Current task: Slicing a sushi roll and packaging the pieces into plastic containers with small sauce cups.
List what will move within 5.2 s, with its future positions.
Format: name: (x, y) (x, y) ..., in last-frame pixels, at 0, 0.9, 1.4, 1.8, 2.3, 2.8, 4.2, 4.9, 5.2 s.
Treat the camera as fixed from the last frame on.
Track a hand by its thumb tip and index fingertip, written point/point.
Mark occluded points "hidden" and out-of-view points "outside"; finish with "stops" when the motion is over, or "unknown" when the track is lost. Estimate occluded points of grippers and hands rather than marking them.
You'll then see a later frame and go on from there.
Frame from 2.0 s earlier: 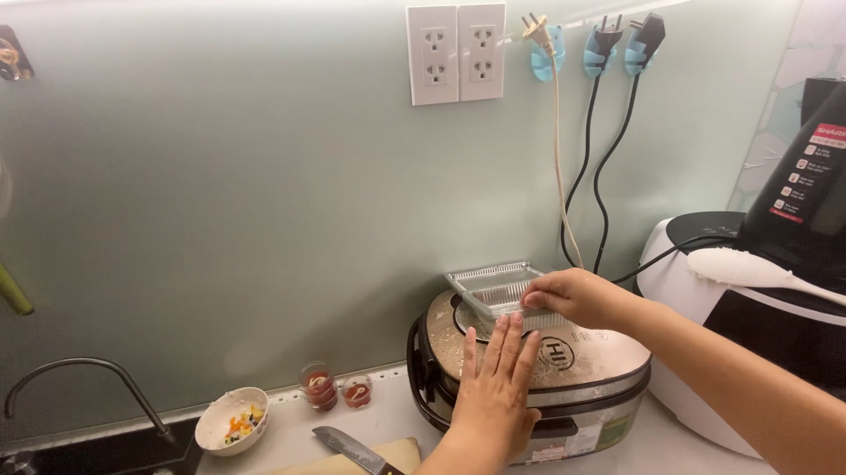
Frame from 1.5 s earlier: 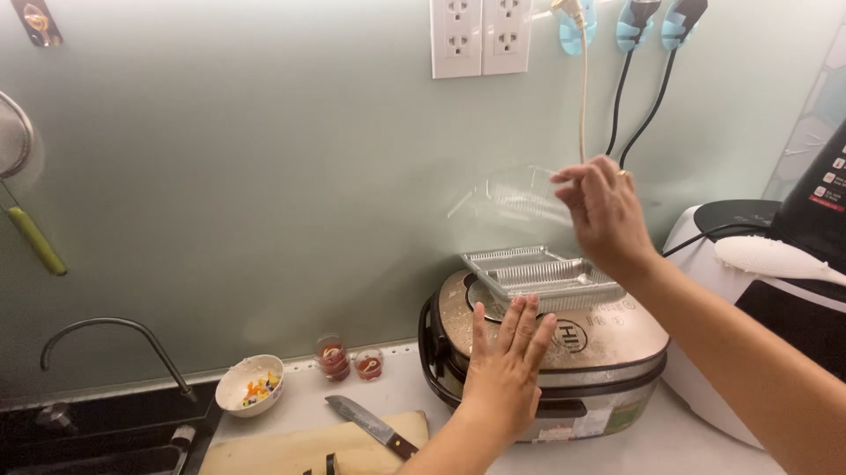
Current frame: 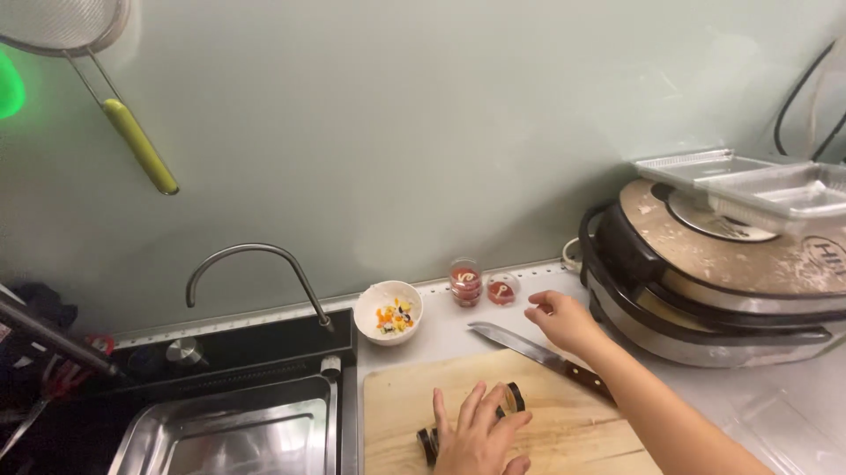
small cup of red sauce: (501, 290) (730, 438) (740, 462) stops
sushi slice: hidden (500, 418) (500, 418) (500, 418) (503, 428) outside outside outside outside
left hand: (526, 467)/(521, 418) outside outside outside (471, 444)/(481, 436) outside/(550, 466) outside (560, 442)/(567, 434) (506, 462)/(516, 449)
right hand: (528, 309)/(534, 300) (738, 409)/(736, 411) (740, 434)/(731, 411) (615, 415)/(609, 395) (519, 447)/(483, 407) outside/(585, 435) outside (620, 437)/(608, 410) (518, 398)/(499, 370)

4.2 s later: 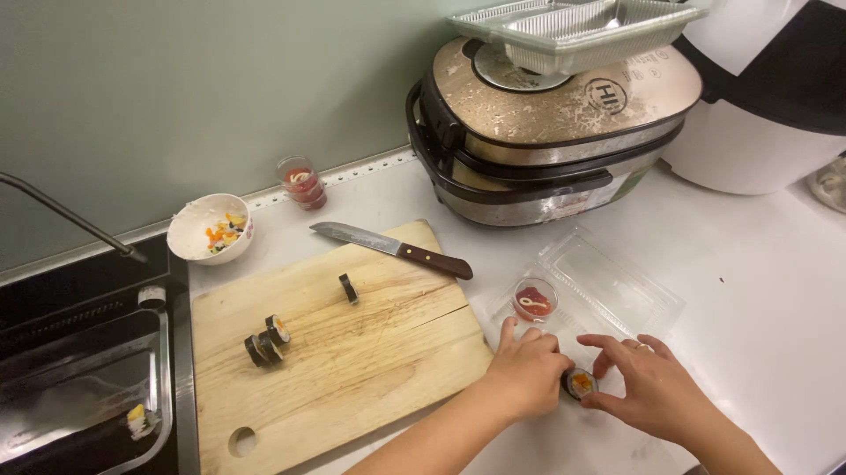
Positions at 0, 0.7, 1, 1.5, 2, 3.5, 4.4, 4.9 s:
sushi slice: (579, 384) (567, 382) (562, 381) (552, 379) stops
sushi slice: (348, 288) (348, 288) (347, 284) (374, 304) (534, 342) hidden (558, 370) (558, 370)
sushi slice: (278, 330) (278, 330) (278, 330) (278, 330) (278, 330) (272, 337) (402, 328) (546, 348)
left hand: (555, 381)/(568, 377) (366, 314)/(370, 305) (327, 343)/(335, 329) (345, 316)/(349, 301) (510, 344)/(521, 326) (231, 311)/(236, 299) (373, 352)/(369, 328) (529, 345)/(535, 367)
right hand: (585, 400)/(574, 336) (417, 297)/(408, 277) (338, 284)/(320, 261) (378, 323)/(357, 274) (533, 364)/(557, 305) (261, 323)/(239, 292) (396, 353)/(401, 294) (548, 365)/(572, 322)

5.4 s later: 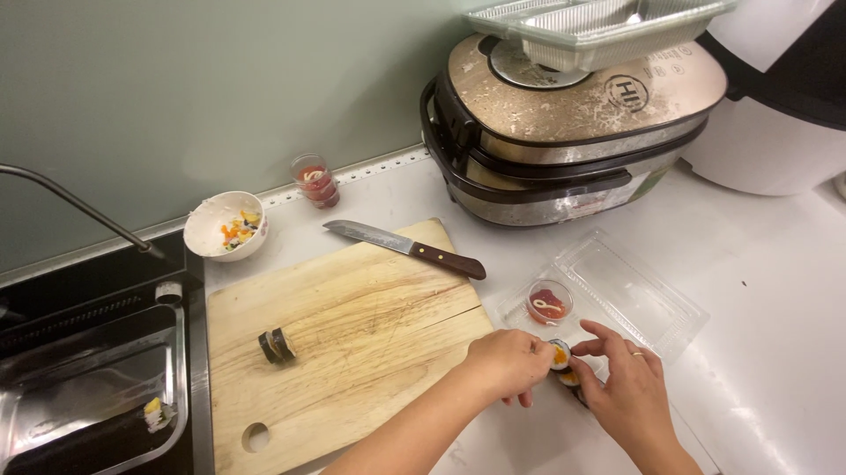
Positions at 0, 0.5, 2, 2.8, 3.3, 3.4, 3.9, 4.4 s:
sushi slice: (282, 344) (282, 344) (538, 340) stops
sushi slice: (268, 347) (268, 347) (268, 347) (268, 347) (268, 347) (268, 347) (268, 347) (366, 330)
left hand: (548, 349)/(540, 380) (364, 297)/(370, 280) (504, 335)/(513, 325) (522, 338)/(515, 349) (303, 288)/(312, 273) (249, 303)/(258, 286) (245, 378)/(250, 362) (350, 339)/(358, 317)
right hand: (576, 365)/(585, 326) (436, 325)/(440, 302) (527, 361)/(565, 310) (559, 344)/(576, 311) (380, 324)/(376, 298) (312, 337)/(299, 305) (301, 374)/(270, 319) (377, 352)/(378, 301)

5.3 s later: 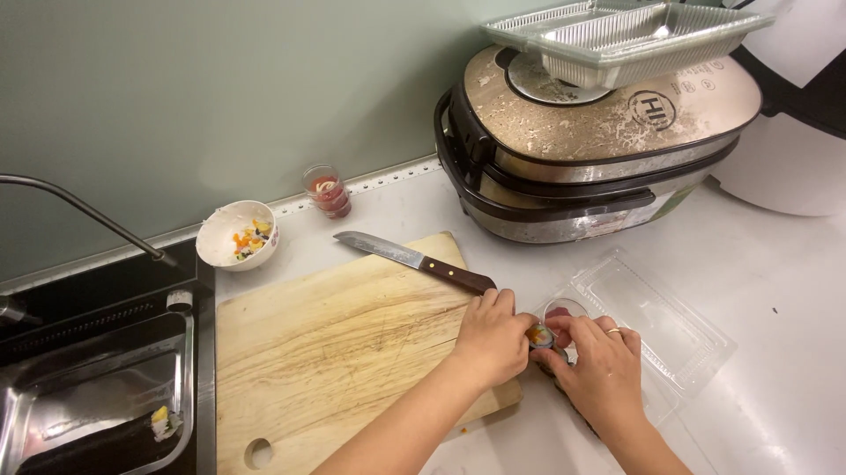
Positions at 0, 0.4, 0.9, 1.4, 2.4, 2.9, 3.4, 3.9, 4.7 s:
left hand: (520, 337)/(532, 325) (519, 334)/(525, 326) (520, 328)/(526, 313) (542, 344)/(541, 324) (537, 348)/(534, 334) (533, 345)/(533, 331) (539, 344)/(532, 334) (535, 344)/(528, 325) (531, 339)/(528, 304)
right hand: (537, 356)/(552, 327) (540, 357)/(549, 350) (610, 351)/(616, 351) (577, 364)/(591, 349) (558, 348)/(559, 337) (559, 346)/(563, 341) (566, 345)/(565, 333) (559, 343)/(551, 325) (557, 305)/(552, 304)

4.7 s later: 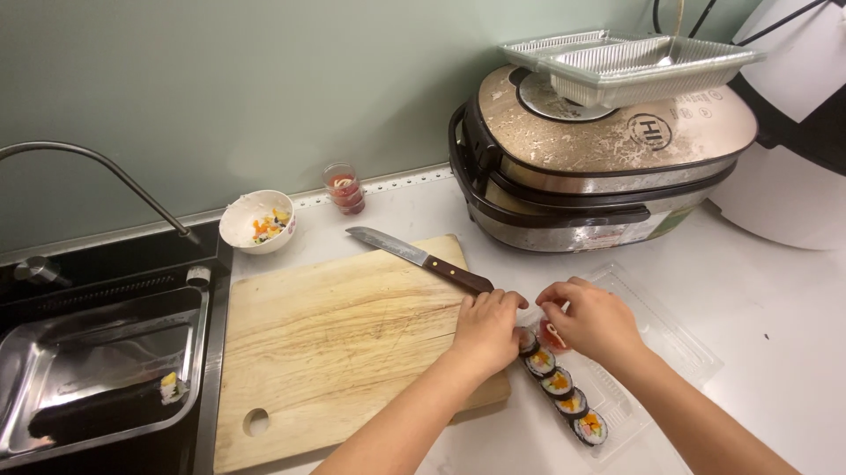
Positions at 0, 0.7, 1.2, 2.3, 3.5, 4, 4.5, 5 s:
left hand: (519, 338)/(519, 306) (509, 325)/(512, 316) (526, 340)/(530, 322) outside unknown
right hand: (545, 307)/(541, 307) (575, 334)/(578, 326) (669, 406)/(700, 406) unknown

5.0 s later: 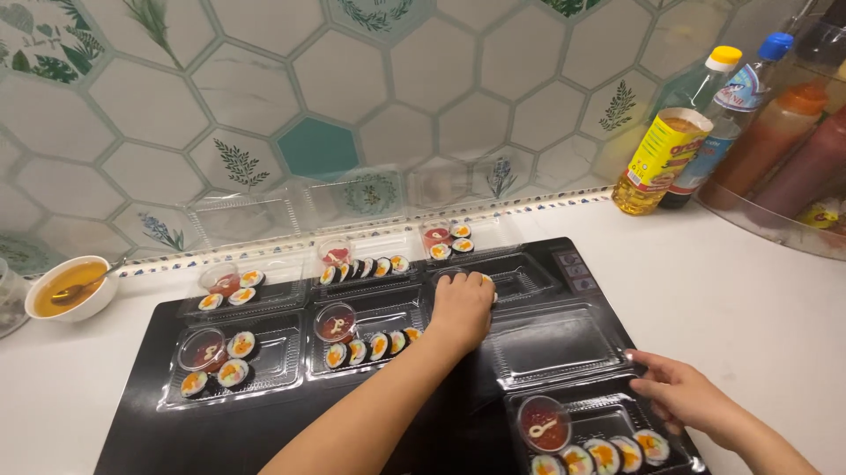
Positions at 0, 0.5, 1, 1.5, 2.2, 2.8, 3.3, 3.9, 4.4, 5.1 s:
clear plastic clamshell container: (582, 393) (521, 360) (517, 349) (486, 368) hidden hidden hidden hidden hidden hidden
clear container with three sushi slices and sauce: (492, 281) (488, 291) (486, 299) (466, 302) hidden hidden hidden hidden hidden hidden
left hand: (482, 308)/(485, 291) (484, 328)/(481, 315) (487, 345)/(487, 325) (447, 362)/(442, 341) outside unknown
right hand: (631, 382)/(627, 357) (562, 349)/(562, 326) (554, 337)/(567, 305) (473, 324)/(475, 320) outside unknown

